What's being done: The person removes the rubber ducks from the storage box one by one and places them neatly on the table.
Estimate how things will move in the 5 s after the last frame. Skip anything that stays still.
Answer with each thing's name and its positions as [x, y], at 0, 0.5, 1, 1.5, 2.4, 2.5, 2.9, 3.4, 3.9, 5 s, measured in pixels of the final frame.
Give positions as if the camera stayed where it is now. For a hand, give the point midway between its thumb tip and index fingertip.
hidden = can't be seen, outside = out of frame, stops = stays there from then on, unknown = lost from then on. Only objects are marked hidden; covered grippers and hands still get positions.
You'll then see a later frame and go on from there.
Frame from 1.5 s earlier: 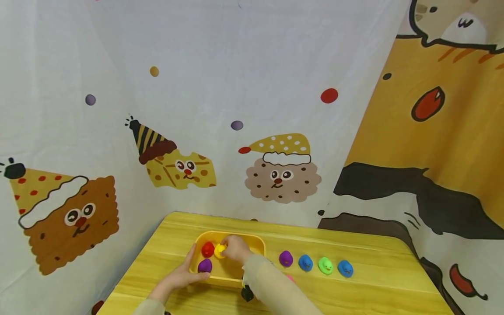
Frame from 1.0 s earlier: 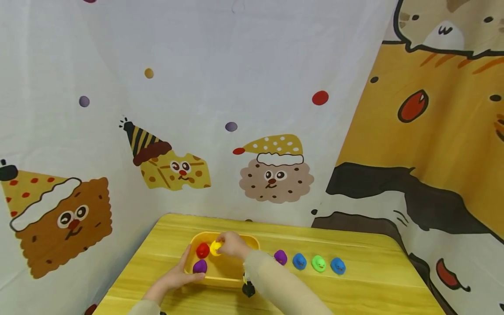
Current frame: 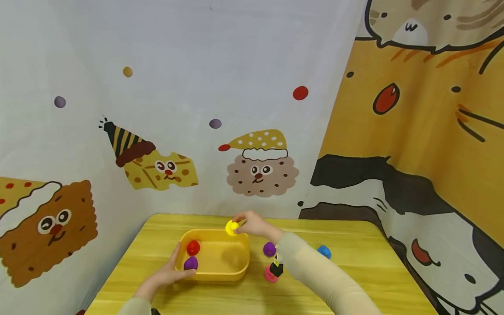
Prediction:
yellow rubber duck: [232, 228] [252, 230] [271, 238] [286, 250] [292, 270] stops
right hand: [234, 229] [254, 231] [274, 240] [289, 252] [295, 272] [295, 273] [294, 275] [292, 267] [269, 253] [211, 249]

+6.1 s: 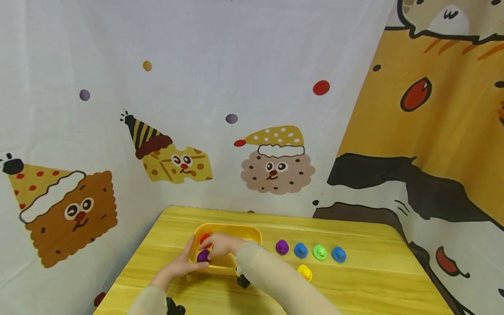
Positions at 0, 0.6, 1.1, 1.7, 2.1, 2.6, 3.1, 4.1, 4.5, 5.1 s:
purple rubber duck: [203, 256] [203, 257] [208, 257] [211, 257] [211, 257] [212, 256] [215, 252] [233, 242] [244, 241] [266, 241]
right hand: [205, 256] [204, 259] [209, 261] [211, 262] [210, 260] [211, 259] [215, 254] [234, 244] [245, 243] [266, 243]

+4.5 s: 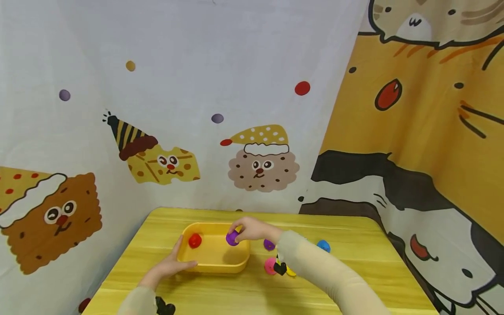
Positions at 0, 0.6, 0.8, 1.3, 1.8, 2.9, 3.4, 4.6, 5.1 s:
purple rubber duck: [232, 238] [253, 237] [260, 237] [279, 240] [296, 247] [312, 266] stops
right hand: [233, 240] [254, 239] [261, 239] [280, 242] [297, 249] [313, 267] [313, 270] [287, 247] [257, 236]

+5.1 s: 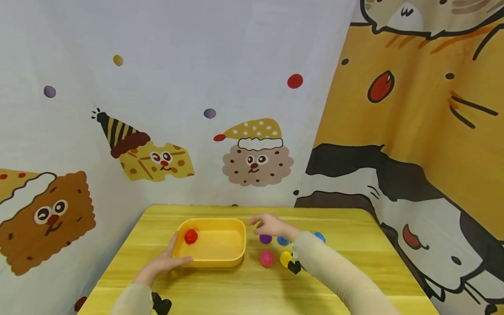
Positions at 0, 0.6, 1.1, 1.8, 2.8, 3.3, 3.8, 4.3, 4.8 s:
red rubber duck: [191, 236] [191, 236] [191, 236] [191, 236] [190, 236] [191, 238] [194, 239] [199, 237] [202, 235]
right hand: [252, 231] [217, 225] [201, 234] [193, 238] [190, 239] [192, 241] [194, 242] [198, 241] [201, 237]

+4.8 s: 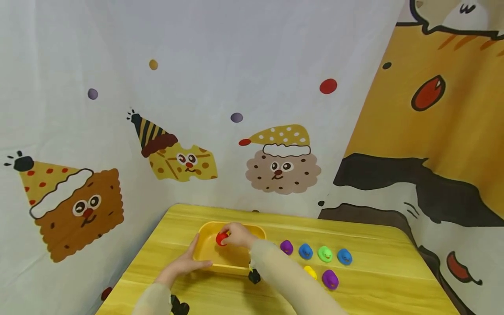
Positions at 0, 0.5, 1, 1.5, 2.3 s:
red rubber duck: [222, 239] [241, 236] [265, 233] [301, 236] [346, 260]
right hand: [221, 241] [241, 239] [265, 234] [301, 238] [347, 263]

